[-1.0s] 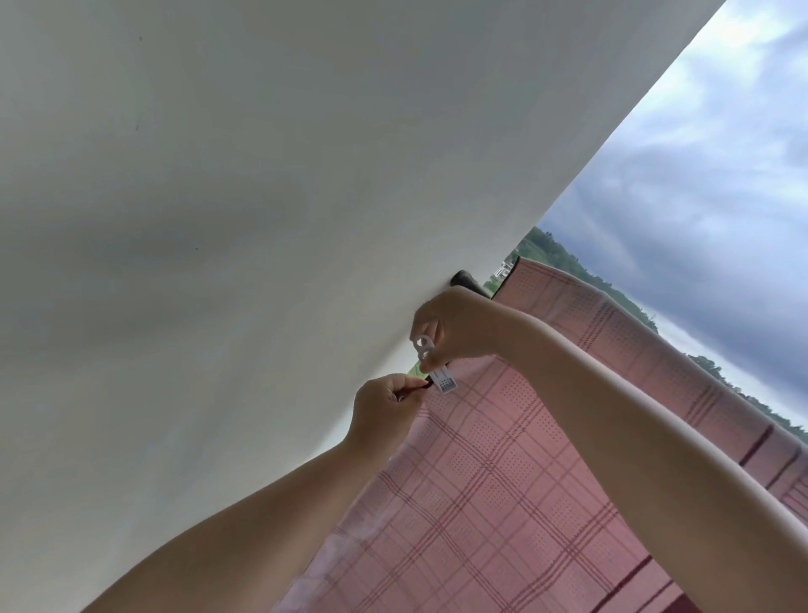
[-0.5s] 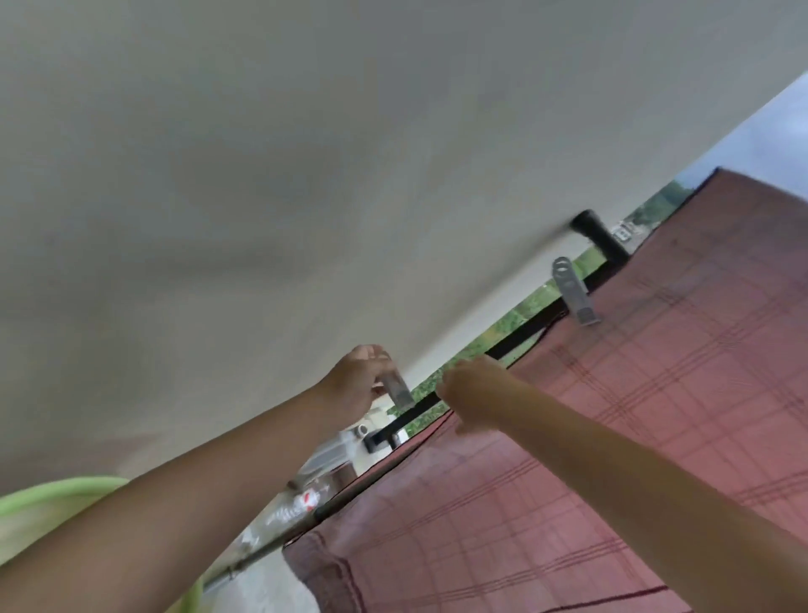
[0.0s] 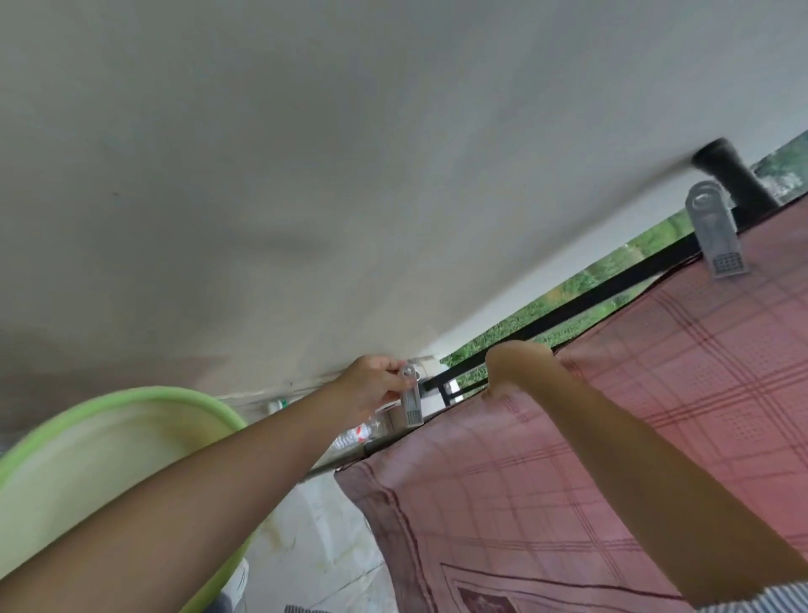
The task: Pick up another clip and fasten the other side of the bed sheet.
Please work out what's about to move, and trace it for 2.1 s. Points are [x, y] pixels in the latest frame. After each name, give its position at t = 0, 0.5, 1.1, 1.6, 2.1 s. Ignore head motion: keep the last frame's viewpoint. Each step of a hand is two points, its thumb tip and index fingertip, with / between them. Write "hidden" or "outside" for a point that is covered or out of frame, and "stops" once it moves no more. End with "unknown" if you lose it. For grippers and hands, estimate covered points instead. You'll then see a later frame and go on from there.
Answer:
translucent grey plastic clip: [412, 397] [406, 394] [433, 387] [449, 382] [461, 400]
left hand: [411, 386]/[417, 375] [404, 393]/[405, 369] [433, 408]/[425, 387] [446, 403]/[443, 375] [445, 344]/[448, 305]
right hand: [485, 395]/[499, 368] [481, 366]/[470, 367] [492, 411]/[481, 399] [485, 399]/[480, 393] [535, 397]/[535, 370]

